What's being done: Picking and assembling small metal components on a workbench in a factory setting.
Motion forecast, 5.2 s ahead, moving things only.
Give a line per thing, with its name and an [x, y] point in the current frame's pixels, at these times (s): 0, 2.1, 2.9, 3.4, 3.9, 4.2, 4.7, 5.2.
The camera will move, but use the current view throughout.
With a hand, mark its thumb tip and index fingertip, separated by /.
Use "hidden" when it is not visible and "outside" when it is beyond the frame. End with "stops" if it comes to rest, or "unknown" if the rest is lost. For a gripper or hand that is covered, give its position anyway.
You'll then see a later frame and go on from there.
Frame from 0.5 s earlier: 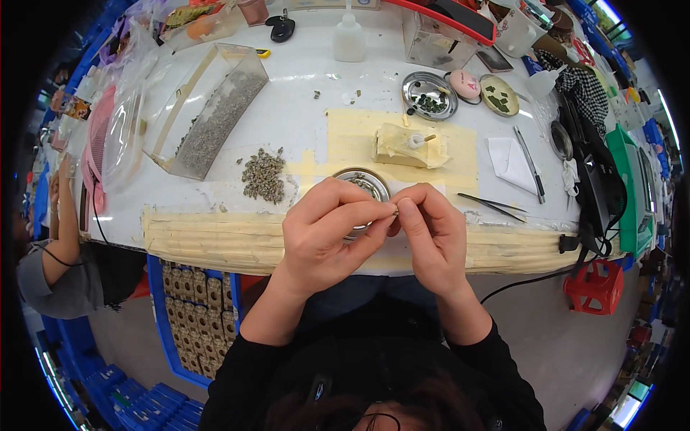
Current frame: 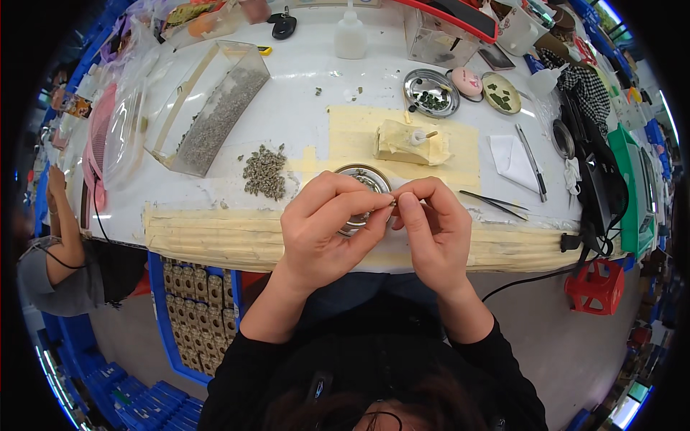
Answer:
small metal component: hidden hidden hidden hidden hidden [286, 177] [389, 206] [392, 207]
left hand: [380, 207]/[383, 195] [378, 204]/[378, 192] [364, 204]/[368, 192] [262, 195]/[259, 186] [280, 193]/[279, 185] [284, 188]/[281, 177] [378, 213]/[380, 180] [380, 216]/[383, 198]
right hand: [401, 198]/[395, 199] [404, 202]/[397, 197] [416, 198]/[410, 191] [423, 198]/[416, 191] [422, 198]/[415, 191] [421, 199]/[415, 192] [394, 209]/[388, 195] [395, 210]/[393, 201]

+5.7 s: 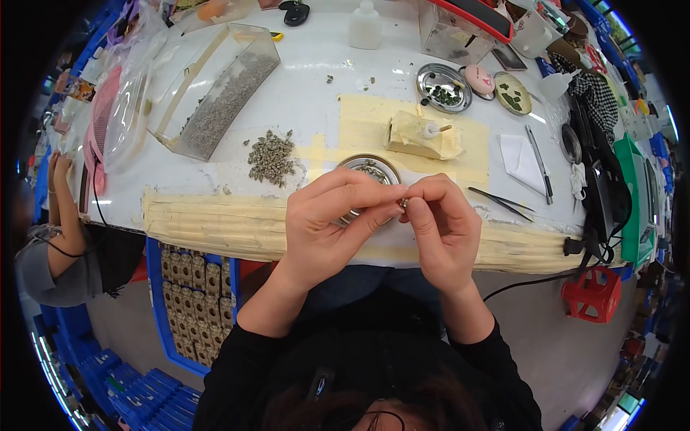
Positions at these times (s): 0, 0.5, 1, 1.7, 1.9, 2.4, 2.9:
left hand: [391, 210]/[399, 189] [389, 212]/[393, 197] [389, 205]/[397, 190] [389, 201]/[393, 187] [390, 201]/[391, 187] [386, 203]/[385, 195] [316, 169]/[321, 153]
right hand: [406, 202]/[402, 196] [403, 202]/[397, 201] [403, 201]/[399, 202] [415, 198]/[412, 195] [409, 200]/[409, 193] [429, 194]/[425, 191] [436, 193]/[425, 188]

